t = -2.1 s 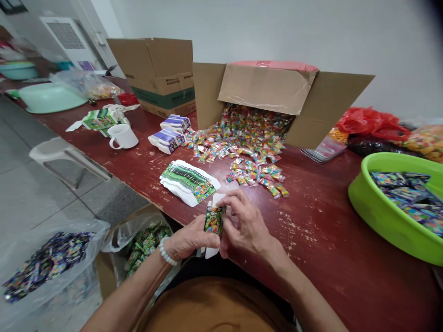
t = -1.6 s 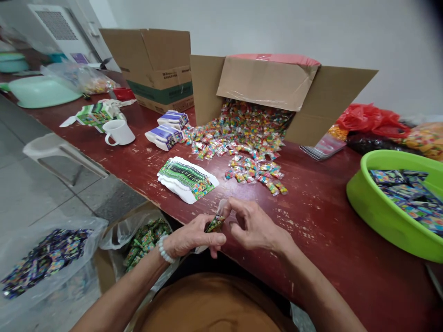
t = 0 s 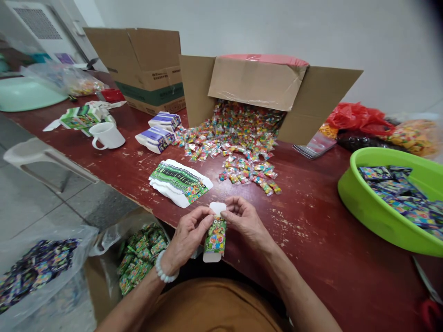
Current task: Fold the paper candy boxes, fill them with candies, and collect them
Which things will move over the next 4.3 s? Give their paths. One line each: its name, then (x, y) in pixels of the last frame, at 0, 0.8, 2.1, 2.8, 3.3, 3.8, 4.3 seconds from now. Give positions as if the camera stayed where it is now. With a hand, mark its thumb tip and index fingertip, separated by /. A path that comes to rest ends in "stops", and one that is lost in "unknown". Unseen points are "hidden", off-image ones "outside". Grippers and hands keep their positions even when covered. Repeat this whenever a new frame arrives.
green printed paper candy box: (215, 234) (211, 231) (205, 229) (218, 228) (221, 228) (221, 232) (215, 234)
colorful wrapped candy: (276, 188) (276, 188) (277, 192) (226, 215) (225, 220) hidden hidden
left hand: (215, 217)/(216, 221) (210, 203)/(225, 207) (210, 227)/(206, 223) (229, 234)/(229, 213) (229, 237)/(233, 215) (230, 237)/(236, 224) (218, 213)/(225, 218)
right hand: (221, 213)/(224, 207) (217, 212)/(217, 213) (276, 191)/(276, 191) (230, 213)/(231, 202) (235, 219)/(227, 213) (226, 222)/(225, 204) (223, 219)/(220, 208)

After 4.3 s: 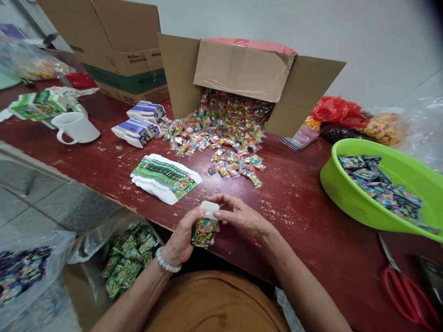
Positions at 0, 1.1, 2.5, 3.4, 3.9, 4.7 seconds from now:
green printed paper candy box: (183, 187) (183, 187) (178, 209) (192, 229) (208, 214) (204, 229)
left hand: (208, 208)/(215, 213) (200, 202)/(210, 197) (159, 207)/(157, 194) (204, 230)/(209, 228) (209, 215)/(195, 193) (205, 212)/(206, 207)
right hand: (213, 214)/(209, 203) (196, 261)/(197, 210) (195, 191)/(198, 192) (198, 223)/(198, 197) (213, 203)/(219, 192) (213, 209)/(212, 203)

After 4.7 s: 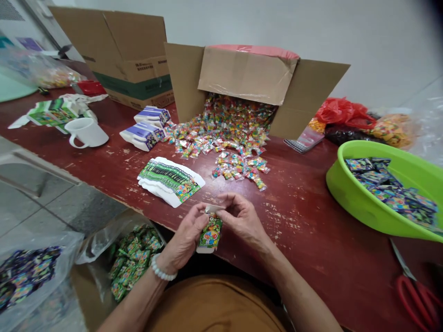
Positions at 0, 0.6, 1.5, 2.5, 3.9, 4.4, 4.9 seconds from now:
green printed paper candy box: (210, 231) (211, 230) (209, 231) (210, 215) (212, 230) (212, 231) (208, 230)
colorful wrapped candy: (260, 184) (260, 184) (260, 184) (230, 209) hidden hidden hidden
left hand: (210, 215)/(211, 209) (209, 209)/(223, 221) (213, 211)/(218, 203) (209, 217)/(208, 203) (216, 212)/(223, 214) (210, 203)/(226, 206) (209, 205)/(216, 207)
right hand: (218, 212)/(217, 206) (219, 209)/(219, 207) (215, 219)/(210, 218) (235, 209)/(232, 207) (219, 216)/(218, 214) (218, 214)/(217, 216) (206, 258)/(207, 213)

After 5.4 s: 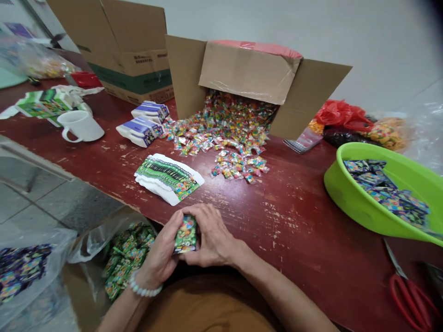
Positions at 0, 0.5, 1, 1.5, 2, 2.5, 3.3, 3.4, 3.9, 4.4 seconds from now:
green printed paper candy box: (186, 188) (186, 189) (182, 191) (195, 236) (200, 236) (197, 225) (201, 224) (199, 226) (211, 220) (213, 228)
left hand: (188, 212)/(195, 209) (135, 242)/(131, 229) (154, 211)/(147, 195) (199, 246)/(219, 238) (208, 242)/(218, 238) (211, 230)/(216, 231) (219, 237)/(211, 240) (219, 227)/(213, 230) (212, 221)/(201, 201) (210, 216)/(206, 208)
right hand: (184, 256)/(183, 214) (190, 189)/(202, 178) (200, 186)/(205, 189) (206, 206)/(207, 205) (214, 205)/(211, 202) (214, 209)/(211, 200) (216, 230)/(205, 209) (211, 219)/(210, 196) (217, 205)/(215, 196) (218, 204)/(218, 211)

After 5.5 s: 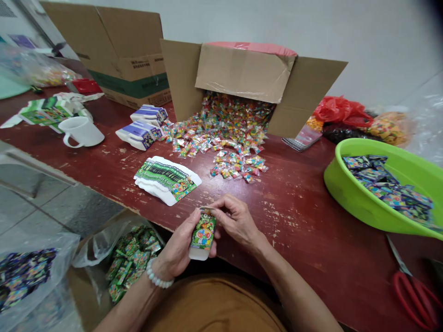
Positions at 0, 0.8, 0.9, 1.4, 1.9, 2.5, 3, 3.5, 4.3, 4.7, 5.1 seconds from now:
green printed paper candy box: (204, 232) (204, 228) (203, 229) (202, 221) (199, 211) (208, 220) (213, 235) (207, 234) (206, 235) (208, 235) (203, 236)
colorful wrapped candy: (247, 177) (247, 177) (247, 177) (249, 175) (221, 215) hidden hidden hidden hidden hidden hidden
left hand: (202, 207)/(215, 217) (203, 204)/(216, 203) (204, 204)/(216, 203) (210, 217)/(204, 207) (198, 204)/(188, 197) (209, 222)/(206, 209) (222, 236)/(224, 215) (213, 211)/(221, 212) (214, 217)/(220, 216) (208, 207)/(217, 206) (209, 214)/(213, 211)
right hand: (211, 211)/(210, 213) (208, 212)/(209, 217) (208, 215)/(207, 219) (249, 178)/(247, 175) (225, 215)/(223, 216) (228, 220)/(223, 222) (221, 215)/(215, 212) (212, 220)/(215, 202) (211, 223)/(211, 210) (216, 218)/(216, 220) (211, 226)/(207, 228)

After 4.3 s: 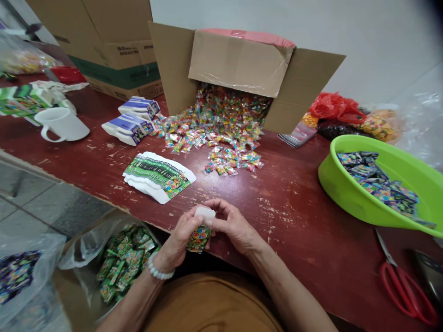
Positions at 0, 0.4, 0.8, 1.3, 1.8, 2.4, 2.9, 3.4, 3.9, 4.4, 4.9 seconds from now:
green printed paper candy box: (199, 235) (202, 235) (197, 236) (197, 230) (204, 224) (204, 221) (206, 223) (197, 229) (196, 224) (185, 228) hidden
left hand: (208, 215)/(215, 215) (202, 206)/(212, 204) (203, 213)/(207, 209) (201, 204)/(206, 204) (213, 221)/(214, 208) (219, 226)/(217, 210) (219, 230)/(217, 209) (206, 214)/(208, 198) (201, 211)/(201, 197) (192, 215)/(192, 203) (137, 215)/(133, 199)
right hand: (205, 223)/(205, 208) (210, 217)/(210, 218) (205, 225)/(201, 228) (193, 262)/(196, 210) (201, 246)/(203, 207) (213, 215)/(214, 220) (210, 212)/(206, 214) (189, 260)/(198, 205) (195, 243)/(198, 199) (184, 246)/(184, 203) (201, 229)/(199, 203)

